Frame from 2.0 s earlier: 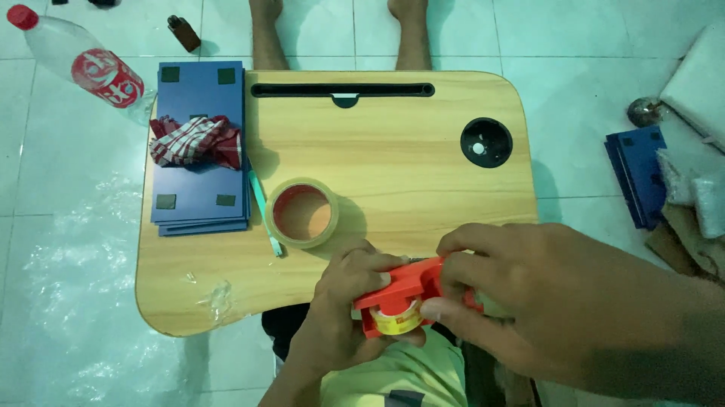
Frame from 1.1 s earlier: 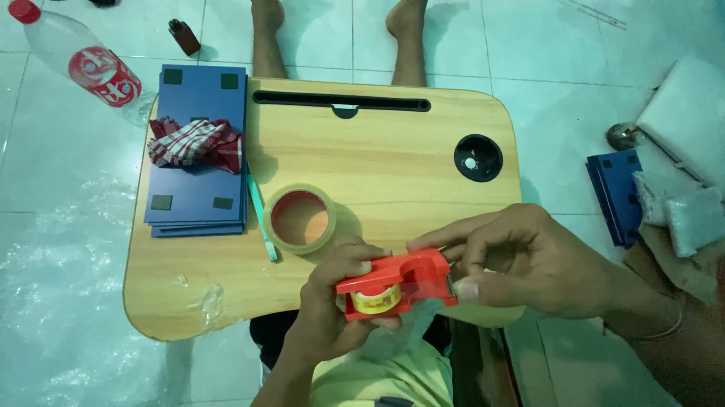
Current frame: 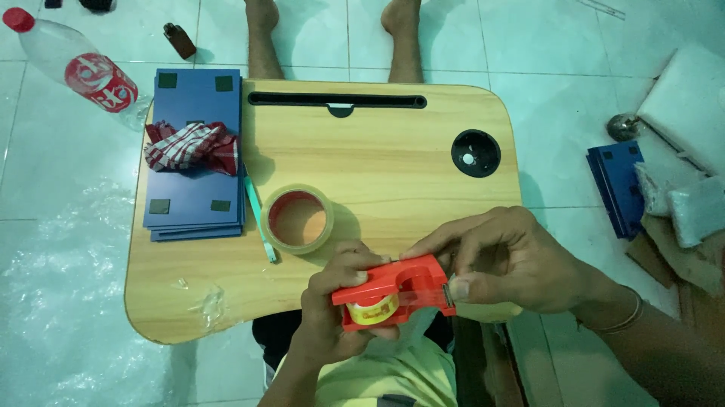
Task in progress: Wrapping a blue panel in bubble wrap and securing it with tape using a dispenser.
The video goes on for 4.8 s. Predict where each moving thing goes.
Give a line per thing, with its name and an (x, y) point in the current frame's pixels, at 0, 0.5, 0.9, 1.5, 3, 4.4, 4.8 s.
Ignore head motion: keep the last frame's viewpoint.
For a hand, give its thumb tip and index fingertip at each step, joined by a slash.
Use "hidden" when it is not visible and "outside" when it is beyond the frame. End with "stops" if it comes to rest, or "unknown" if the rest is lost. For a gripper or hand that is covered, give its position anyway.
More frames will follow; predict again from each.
red tape dispenser: (393, 293) (393, 296) (391, 302) (316, 307) (212, 254) stops
bubble-wrapped panel: (417, 328) (418, 328) (450, 277) (404, 312) (395, 316) (380, 312) (370, 314)
left hand: (398, 332)/(361, 276) (397, 330)/(360, 278) (398, 335)/(358, 284) (307, 326)/(281, 290) (412, 319)/(409, 313) (415, 363)/(422, 376) (411, 360)/(411, 365)
right hand: (456, 295)/(469, 291) (454, 290)/(467, 291) (467, 271)/(477, 274) (407, 322)/(412, 246) (403, 335)/(405, 287) (435, 325)/(424, 317) (414, 333)/(421, 324)

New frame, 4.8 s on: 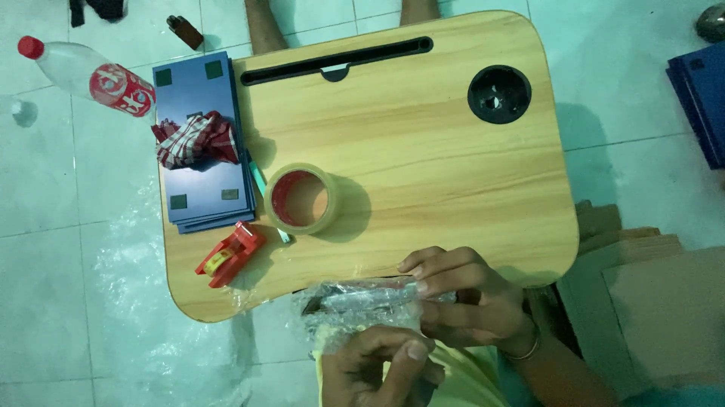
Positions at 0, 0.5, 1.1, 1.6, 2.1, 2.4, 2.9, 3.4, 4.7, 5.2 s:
red tape dispenser: (230, 256) (230, 256) (230, 256) (230, 256) (230, 256) (230, 256) (230, 256) (220, 257) (262, 313) (223, 371)
bubble-wrapped panel: (368, 308) (374, 318) (372, 310) (369, 296) (366, 290) (384, 272) (397, 270) (347, 353) stops
left hand: (419, 351)/(420, 355) (415, 360)/(410, 365) (419, 350)/(421, 350) (414, 319)/(420, 319) (398, 309)/(393, 339) (404, 330)/(380, 354) (284, 286)/(262, 287) (232, 291)/(197, 253) (280, 344)/(243, 302) (267, 397)/(225, 340)
right hand: (415, 325)/(416, 318) (418, 347)/(421, 312) (418, 327)/(412, 307) (418, 329)/(413, 289) (401, 325)/(418, 296) (426, 275)/(456, 269) (442, 259)/(471, 216) (482, 289)/(480, 208) (325, 342)/(347, 335) (286, 386)/(345, 334)

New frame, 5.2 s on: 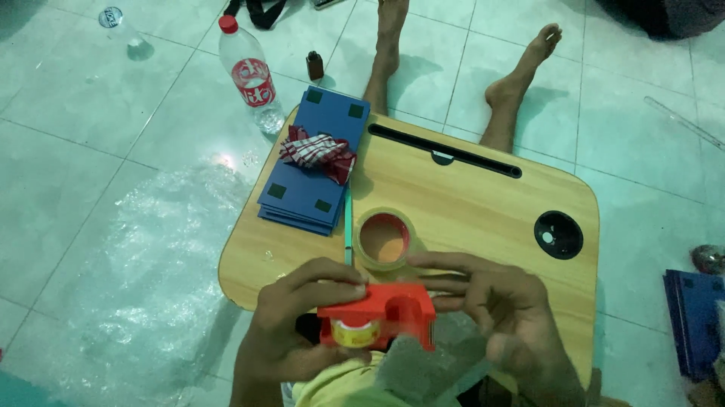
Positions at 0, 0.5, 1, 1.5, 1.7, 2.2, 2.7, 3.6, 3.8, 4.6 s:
red tape dispenser: (376, 317) (380, 314) (380, 305) (380, 302) (382, 299) (378, 308) (285, 233) stops
bubble-wrapped panel: (431, 356) (431, 356) (431, 356) (431, 356) (431, 356) (434, 354) (455, 329) (471, 326) (480, 320) (476, 325)
left hand: (373, 362)/(362, 296) (376, 356)/(355, 300) (377, 340)/(356, 300) (377, 336)/(366, 314) (378, 333)/(367, 308) (370, 337)/(359, 305) (288, 251)/(270, 220) (391, 351)/(397, 325) (486, 388)/(486, 354) (428, 380)/(427, 382)
right hand: (480, 339)/(482, 330) (450, 323)/(476, 314) (446, 319)/(473, 318) (441, 313)/(466, 317) (442, 307)/(465, 316) (445, 297)/(458, 307) (524, 356)/(517, 331) (476, 364)/(492, 350) (469, 374)/(478, 359) (468, 397)/(475, 376)

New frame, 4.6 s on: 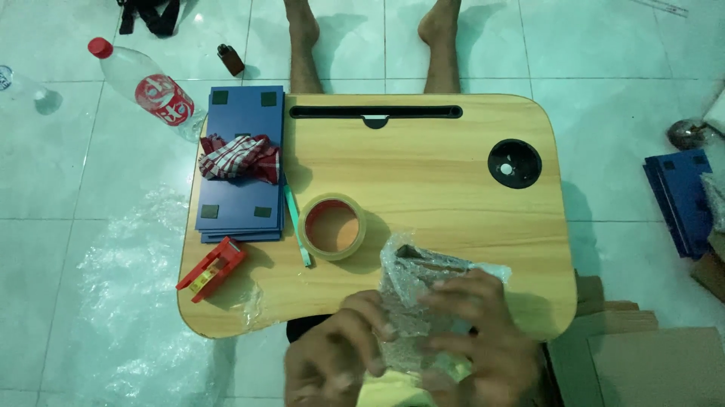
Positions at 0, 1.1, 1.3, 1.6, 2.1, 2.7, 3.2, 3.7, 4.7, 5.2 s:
bubble-wrapped panel: (425, 296) (409, 323) (409, 324) (399, 328) (384, 320) (386, 323) (390, 334) (387, 337) (401, 311) (397, 304)
left hand: (346, 385)/(347, 387) (338, 299)/(334, 283) (342, 311)/(336, 285) (369, 325)/(339, 234) (367, 327)/(329, 302) (374, 331)/(335, 313) (364, 337)/(330, 328) (378, 354)/(342, 340) (393, 331)/(365, 330) (385, 322)/(368, 316)
right hand: (414, 377)/(421, 354) (403, 308)/(403, 292) (402, 316)/(401, 290) (401, 325)/(392, 303) (389, 315)/(385, 312) (392, 327)/(383, 320) (391, 347)/(404, 351) (386, 342)/(385, 320) (408, 321)/(395, 291) (393, 311)/(387, 286)

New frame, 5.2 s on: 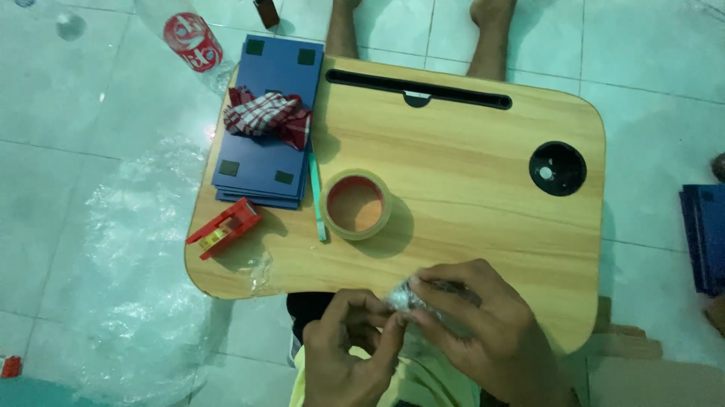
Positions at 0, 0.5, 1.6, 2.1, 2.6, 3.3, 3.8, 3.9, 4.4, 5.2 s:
bubble-wrapped panel: (419, 308) (422, 303) (447, 314) (455, 309) (528, 258) (513, 214) (535, 103) (537, 98) (537, 113) (524, 84)
left hand: (403, 323)/(385, 314) (402, 299)/(399, 278) (417, 341)/(422, 283) (419, 338)/(430, 291) (420, 310)/(429, 272) (465, 287)/(422, 181) (497, 144)/(470, 53) (494, 137)/(471, 48) (475, 141)/(466, 69) (257, 235)/(245, 183)
right hand: (415, 316)/(414, 289) (424, 299)/(420, 269) (476, 362)/(487, 279) (475, 327)/(496, 287) (681, 271)/(667, 236) (626, 259)/(648, 221) (624, 137)/(640, 127) (612, 130)/(639, 124) (613, 141)/(635, 135) (493, 217)/(519, 185)

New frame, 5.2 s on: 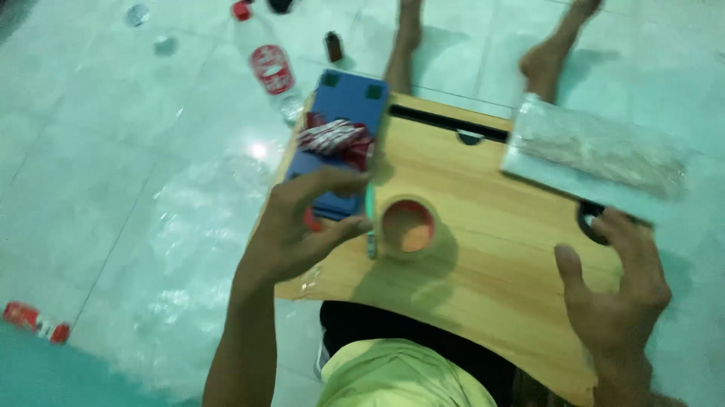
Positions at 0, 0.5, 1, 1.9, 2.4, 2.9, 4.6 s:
clear bubble wrap sheet: (193, 266) (193, 266) (193, 266) (176, 230) (154, 236) (139, 236) hidden
left hand: (367, 228)/(366, 180) (126, 242)/(118, 239) (202, 242)/(185, 235) (235, 251)/(222, 239) (141, 243)/(142, 237) (59, 228)/(62, 227) unknown
right hand: (564, 251)/(597, 225) (155, 344)/(180, 316) (230, 263)/(254, 248) (239, 240)/(243, 236) (241, 283)/(240, 253) (216, 263)/(229, 237) (256, 245)/(256, 213)

